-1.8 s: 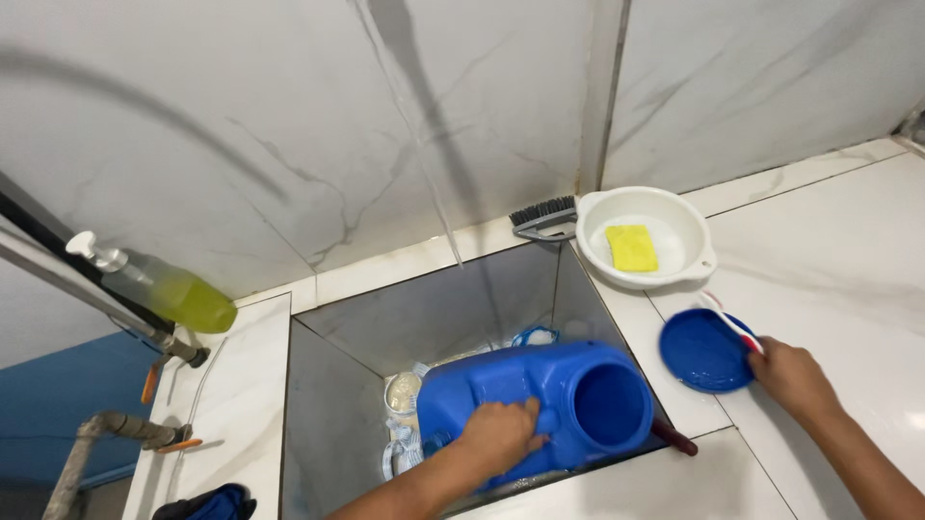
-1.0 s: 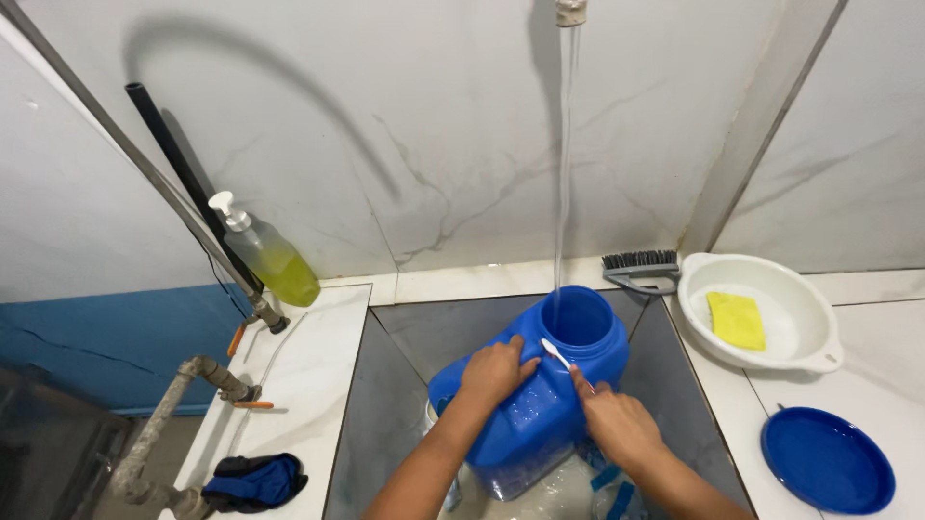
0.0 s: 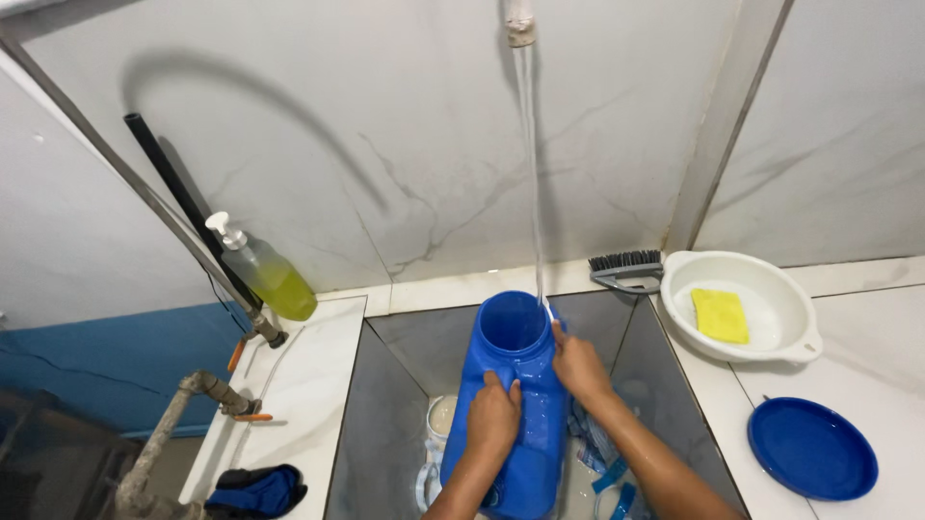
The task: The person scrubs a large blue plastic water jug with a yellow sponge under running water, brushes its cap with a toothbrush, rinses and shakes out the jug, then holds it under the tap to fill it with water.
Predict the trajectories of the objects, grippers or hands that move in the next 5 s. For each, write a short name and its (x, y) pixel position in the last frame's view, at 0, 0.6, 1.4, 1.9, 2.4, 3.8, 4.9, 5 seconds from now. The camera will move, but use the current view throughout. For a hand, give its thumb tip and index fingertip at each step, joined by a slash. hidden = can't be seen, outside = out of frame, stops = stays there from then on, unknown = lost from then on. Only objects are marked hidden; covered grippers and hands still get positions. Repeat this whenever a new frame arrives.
large blue plastic water jug: (513, 412) (555, 412) (594, 475) (596, 478) (591, 471) stops
red and white toothbrush: (554, 319) (560, 347) (889, 465) stops
large round blue lid: (812, 449) (812, 449) (790, 447) (841, 416) (824, 426) stops
scissors with mint green handles: hidden hidden hidden (811, 457) (775, 490) (553, 376) stops
small dark blue cap: hidden hidden hidden hidden (433, 480) (532, 353) (536, 384) (536, 380)
left hand: (513, 378)/(494, 382) (579, 407)/(555, 395) outside/(526, 503) outside/(490, 507) (450, 487)/(434, 474) (541, 350)/(541, 345) (545, 389)/(546, 378) (542, 389)/(543, 376)
right hand: (553, 352)/(550, 338) (578, 373)/(577, 366) (854, 455)/(874, 449) (824, 465)/(852, 455) (777, 507)/(806, 511) (551, 373)/(550, 409) (559, 389)/(563, 371) (559, 388)/(562, 370)

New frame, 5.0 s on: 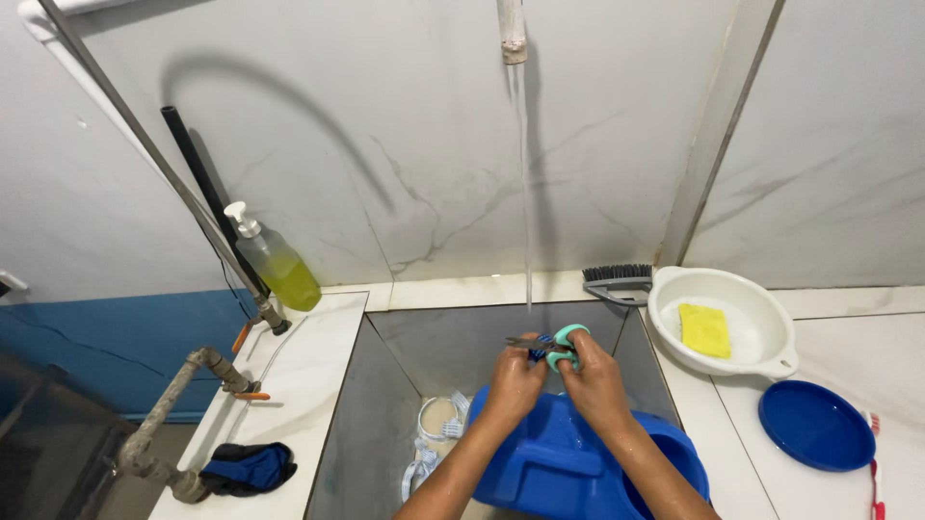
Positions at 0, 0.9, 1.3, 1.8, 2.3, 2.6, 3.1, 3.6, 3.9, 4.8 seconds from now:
scissors with mint green handles: (552, 345) (567, 318) (580, 310) (578, 314) (596, 289) (617, 290) (627, 304) (614, 339) (604, 345) (597, 343)
small dark blue cap: (538, 350) (542, 328) (542, 322) (547, 331) (553, 337) (566, 341) (555, 327) (577, 316) stops
blue plastic seal strip: hidden hidden hidden hidden (575, 318) (592, 326) hidden hidden hidden hidden
left hand: (543, 359)/(544, 347) (546, 343)/(539, 329) (552, 335)/(544, 327) (560, 342)/(546, 321) (553, 351)/(551, 332) (576, 354)/(567, 343) (546, 308)/(553, 320) (568, 293)/(585, 304) (563, 285)/(584, 299) (557, 285)/(581, 296)
right hand: (560, 357)/(565, 340) (566, 331)/(575, 321) (562, 324)/(569, 317) (570, 322)/(575, 316) (595, 302)/(599, 296) (608, 303)/(613, 303) (624, 315)/(637, 316) (607, 333)/(610, 363) (602, 332)/(604, 352) (600, 332)/(600, 357)

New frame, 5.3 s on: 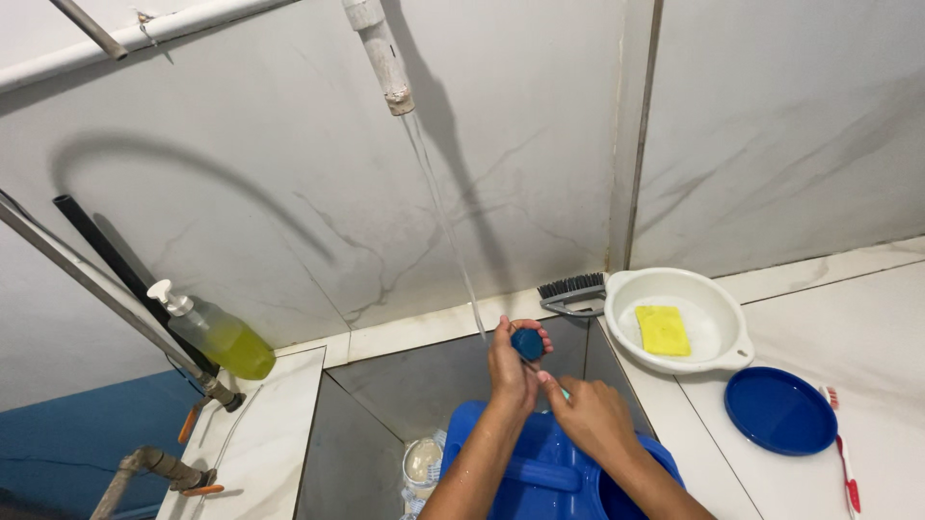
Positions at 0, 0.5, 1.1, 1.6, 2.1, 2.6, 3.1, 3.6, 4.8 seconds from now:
red and white toothbrush: (841, 449) (841, 449) (841, 449) (841, 449) (841, 449) (841, 449) (841, 449) (841, 449) (583, 367)
scissors with mint green handles: (549, 380) (565, 372) (574, 358) (565, 380) (569, 387) (584, 371) (590, 367) (698, 434) hidden
small dark blue cap: (528, 344) (530, 346) (533, 344) (531, 352) (534, 350) (554, 337) (558, 340) (498, 327) (548, 367)
left hand: (500, 318)/(533, 327) (514, 320)/(534, 334) (517, 318)/(534, 326) (485, 309)/(538, 351) (484, 309)/(535, 350) (530, 307)/(554, 322) (528, 314)/(556, 325) (494, 294)/(504, 308) (542, 333)/(552, 374)
right hand: (548, 369)/(561, 386) (552, 363)/(564, 382) (568, 354)/(576, 375) (555, 376)/(570, 393) (560, 379)/(576, 399) (583, 373)/(586, 391) (586, 371)/(593, 395) (697, 433)/(723, 450) (630, 398)/(606, 364)

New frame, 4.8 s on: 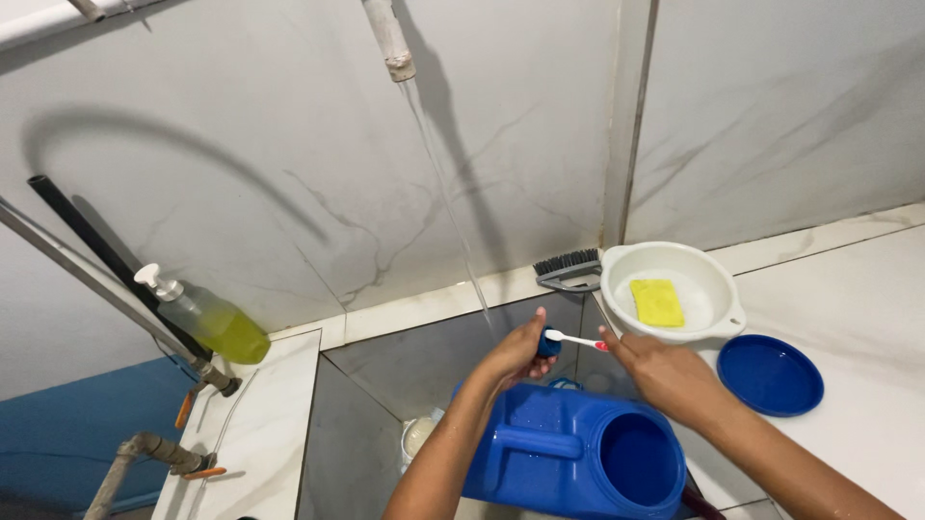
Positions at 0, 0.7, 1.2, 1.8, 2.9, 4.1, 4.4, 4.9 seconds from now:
large blue plastic water jug: (571, 451) (571, 451) (542, 461) (554, 471) (472, 398) (481, 376) (480, 378) (482, 386)
red and white toothbrush: (584, 341) (473, 419) (481, 505) hidden hidden hidden hidden hidden
small dark blue cap: (548, 342) (447, 342) (383, 509) hidden hidden (332, 373) stops
left hand: (541, 309)/(552, 349) (475, 349)/(474, 344) (447, 496)/(431, 469) outside/(476, 500) (395, 398)/(376, 404) (463, 349)/(451, 342) (466, 353)/(452, 345) (480, 343)/(460, 342)
right hand: (630, 370)/(606, 337) (515, 427)/(488, 415) outside/(510, 506) (810, 473)/(818, 469) (456, 327)/(460, 329) (447, 423)/(431, 392) (444, 421)/(435, 399) (433, 381)/(426, 360)

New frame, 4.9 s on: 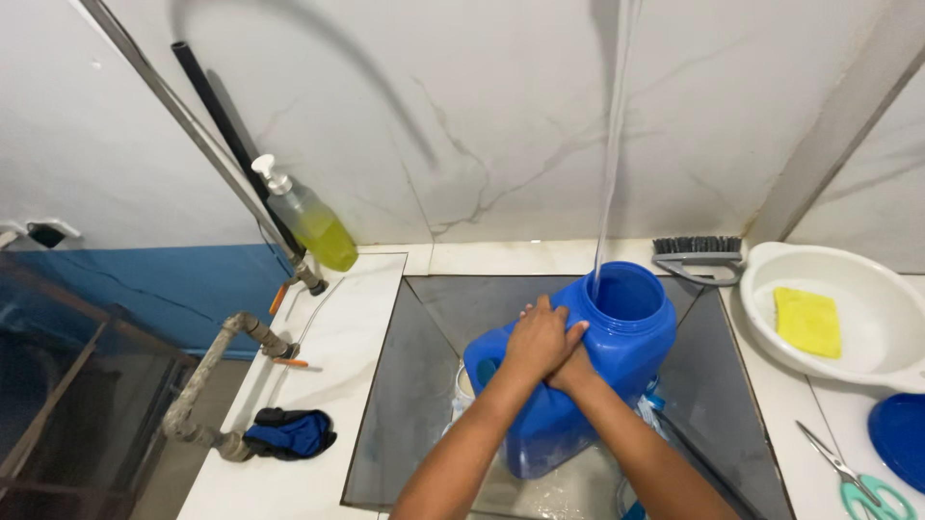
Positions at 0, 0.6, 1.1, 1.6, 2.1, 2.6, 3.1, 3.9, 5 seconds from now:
large blue plastic water jug: (571, 368) (547, 385) (555, 380) (569, 376) (533, 371) (458, 357) (426, 349) (536, 329) (564, 379)
small dark blue cap: (487, 371) hidden hidden hidden (416, 438) (413, 223) (390, 198) hidden hidden
left hand: (585, 326)/(561, 318) (559, 339)/(535, 343) (545, 329)/(527, 322) (577, 295)/(559, 320) (422, 363)/(433, 374) (324, 376)/(361, 371) (257, 386)/(298, 374) (397, 224)/(388, 176) (552, 372)/(544, 334)
right hand: (523, 352)/(519, 328) (574, 253)/(563, 257) (585, 260)/(575, 268) (578, 298)/(584, 275) (546, 331)/(538, 278) (529, 232)/(554, 219) (509, 224)/(540, 208) (597, 317)/(596, 301) (566, 349)/(563, 328)

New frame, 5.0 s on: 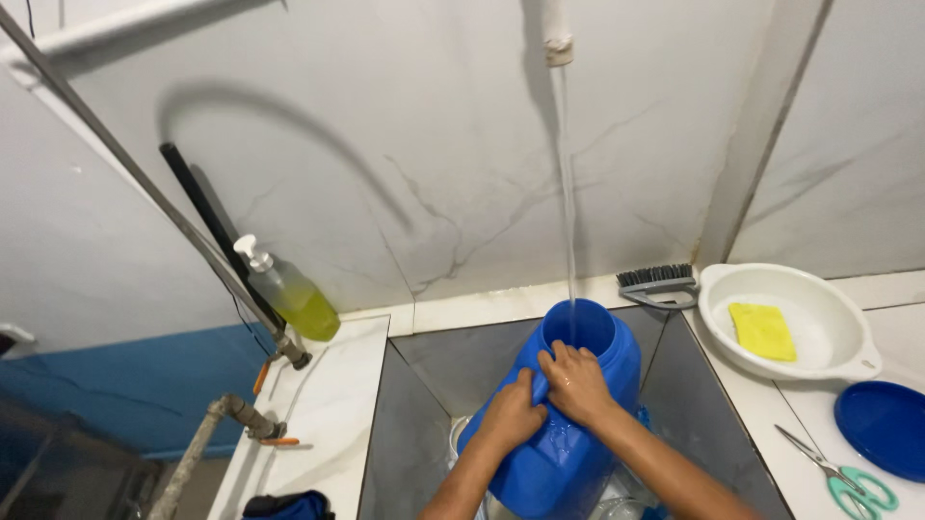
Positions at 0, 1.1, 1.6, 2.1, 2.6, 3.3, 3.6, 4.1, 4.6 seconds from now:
large blue plastic water jug: (556, 412) (562, 422) (485, 429) (485, 417) (480, 414) (463, 400) (470, 397) (448, 427) (427, 420)
red and white toothbrush: hidden hidden hidden hidden hidden hidden hidden outside (913, 447)
small dark blue cap: hidden hidden (319, 446) (273, 406) (269, 393) hidden hidden hidden hidden
left hand: (544, 406)/(531, 371) (522, 412)/(515, 403) (446, 431)/(435, 432) (431, 386)/(404, 413) (402, 392)/(378, 412) (314, 432)/(313, 426) (300, 445)/(296, 444) (325, 423)/(303, 421) (282, 384)/(276, 396)
right hand: (554, 382)/(548, 363) (565, 283)/(565, 292) (561, 325)/(560, 337) (564, 328)/(564, 343) (576, 328)/(575, 352) (631, 307)/(596, 293) (569, 289)/(570, 291) (801, 430)/(798, 430) outside/(917, 471)

